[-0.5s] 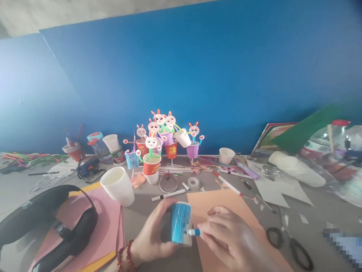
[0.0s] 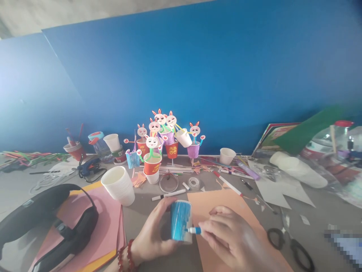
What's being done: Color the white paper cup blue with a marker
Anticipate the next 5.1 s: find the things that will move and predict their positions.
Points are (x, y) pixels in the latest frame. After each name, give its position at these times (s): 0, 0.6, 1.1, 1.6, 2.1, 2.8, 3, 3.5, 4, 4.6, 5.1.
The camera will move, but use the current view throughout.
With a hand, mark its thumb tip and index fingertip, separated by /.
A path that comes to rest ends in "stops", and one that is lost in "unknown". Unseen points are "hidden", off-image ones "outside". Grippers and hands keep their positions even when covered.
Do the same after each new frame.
blue marker: (199, 230) (199, 230) (199, 224) (198, 234) (198, 236) (201, 214) (198, 233) (199, 234) (201, 230) (199, 240) (199, 240)
left hand: (181, 242)/(178, 201) (179, 241)/(177, 200) (180, 241)/(177, 199) (179, 238)/(178, 199) (179, 236)/(176, 198) (178, 240)/(175, 199) (178, 239)/(174, 198) stops
right hand: (208, 230)/(202, 239) (207, 227)/(203, 237) (211, 222)/(202, 227) (207, 229)/(201, 236) (207, 230)/(202, 238) (212, 214)/(204, 217) (208, 228)/(202, 233) (209, 230)/(204, 238) (211, 228)/(204, 232) (209, 234)/(204, 241) (208, 233)/(202, 238)

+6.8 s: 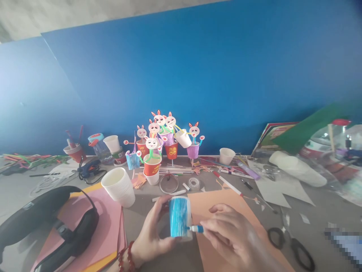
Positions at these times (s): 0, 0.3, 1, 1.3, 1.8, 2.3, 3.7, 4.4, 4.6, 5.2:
paper cup partly colored blue: (180, 218) (180, 217) (181, 219) (184, 226) (184, 226) (184, 227) (184, 225) (184, 223) (182, 221) (183, 220)
blue marker: (201, 229) (200, 234) (204, 220) (206, 214) (203, 228) (203, 226) (202, 239) (202, 247) (202, 248) (201, 230)
left hand: (179, 237)/(172, 198) (178, 236)/(172, 199) (176, 237)/(175, 199) (180, 245)/(179, 202) (180, 246)/(177, 203) (180, 248)/(177, 203) (180, 246)/(177, 203) (179, 243)/(176, 201) (178, 238)/(174, 200) (179, 238)/(175, 201)
right hand: (210, 228)/(203, 232) (209, 231)/(203, 238) (209, 221)/(205, 223) (211, 214)/(206, 217) (210, 227)/(208, 235) (209, 224)/(210, 235) (210, 234)/(213, 250) (209, 240)/(214, 256) (210, 244)/(211, 258) (211, 230)/(203, 234)

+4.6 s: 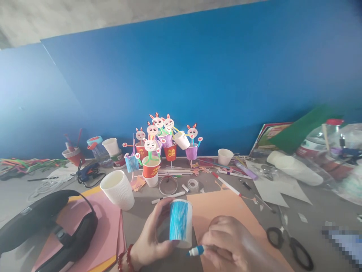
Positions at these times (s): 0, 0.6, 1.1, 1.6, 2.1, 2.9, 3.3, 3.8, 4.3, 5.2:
blue marker: (201, 249) (200, 231) (203, 218) (204, 213) (202, 247) (200, 240) (200, 248) (199, 233) (198, 238) (198, 244)
left hand: (177, 240)/(173, 202) (178, 240)/(174, 202) (179, 246)/(174, 205) (178, 248)/(175, 206) (176, 243)/(172, 202) (179, 244)/(175, 204) (179, 242)/(174, 203) (178, 242)/(175, 202) stops
right hand: (209, 245)/(210, 259) (210, 231)/(202, 235) (211, 219)/(206, 224) (212, 215)/(208, 220) (212, 242)/(216, 257) (210, 235)/(206, 246) (210, 241)/(211, 255) (210, 231)/(202, 234) (208, 233)/(203, 243) (206, 240)/(208, 255)

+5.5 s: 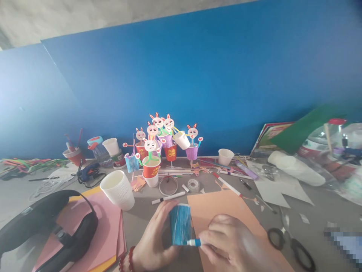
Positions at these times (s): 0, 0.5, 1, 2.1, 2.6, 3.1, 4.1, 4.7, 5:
blue marker: (199, 243) (199, 233) (201, 223) (203, 218) (205, 215) (206, 214) (205, 217) (203, 229) (202, 240)
left hand: (175, 243)/(178, 204) (177, 245)/(180, 207) (176, 246)/(178, 206) (175, 248)/(175, 207) (177, 247)/(172, 205) (176, 246)/(171, 204) (173, 247)/(172, 204) (171, 242)/(170, 200) (170, 240)/(169, 200)
right hand: (206, 238)/(208, 253) (207, 230)/(210, 243) (209, 223)/(210, 236) (210, 219)/(212, 230) (210, 216)/(209, 226) (210, 215)/(210, 225) (212, 218)/(213, 230) (213, 228)/(214, 242) (211, 238)/(214, 256)

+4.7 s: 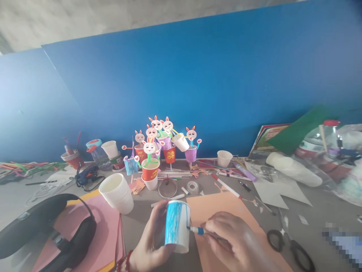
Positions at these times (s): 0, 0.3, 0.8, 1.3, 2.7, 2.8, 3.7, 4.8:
paper cup partly colored blue: (178, 225) (176, 223) (181, 233) (181, 233) (179, 234) (179, 233) (178, 232) (179, 229)
blue marker: (203, 231) (202, 243) (206, 219) (205, 221) (204, 222) (204, 223) (204, 225) (203, 229)
left hand: (170, 245)/(169, 203) (170, 243)/(168, 202) (171, 255)/(171, 208) (172, 257)/(173, 208) (170, 257)/(173, 208) (169, 256)/(172, 207) (170, 255)/(173, 208) (173, 250)/(173, 206)
right hand: (213, 230)/(214, 245) (211, 241)/(213, 259) (212, 220)/(207, 225) (210, 221)/(207, 228) (207, 222)/(206, 233) (208, 223)/(208, 236) (208, 226)/(205, 235) (208, 229)/(207, 239)

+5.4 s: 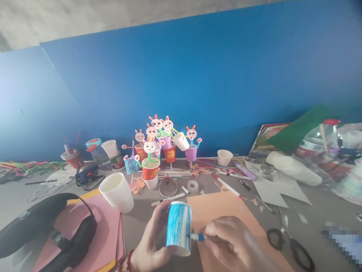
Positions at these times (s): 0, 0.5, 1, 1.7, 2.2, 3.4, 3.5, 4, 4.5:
blue marker: (203, 237) (202, 247) (202, 247) (203, 248) (203, 228) (202, 227) (202, 240) (201, 231) (201, 237)

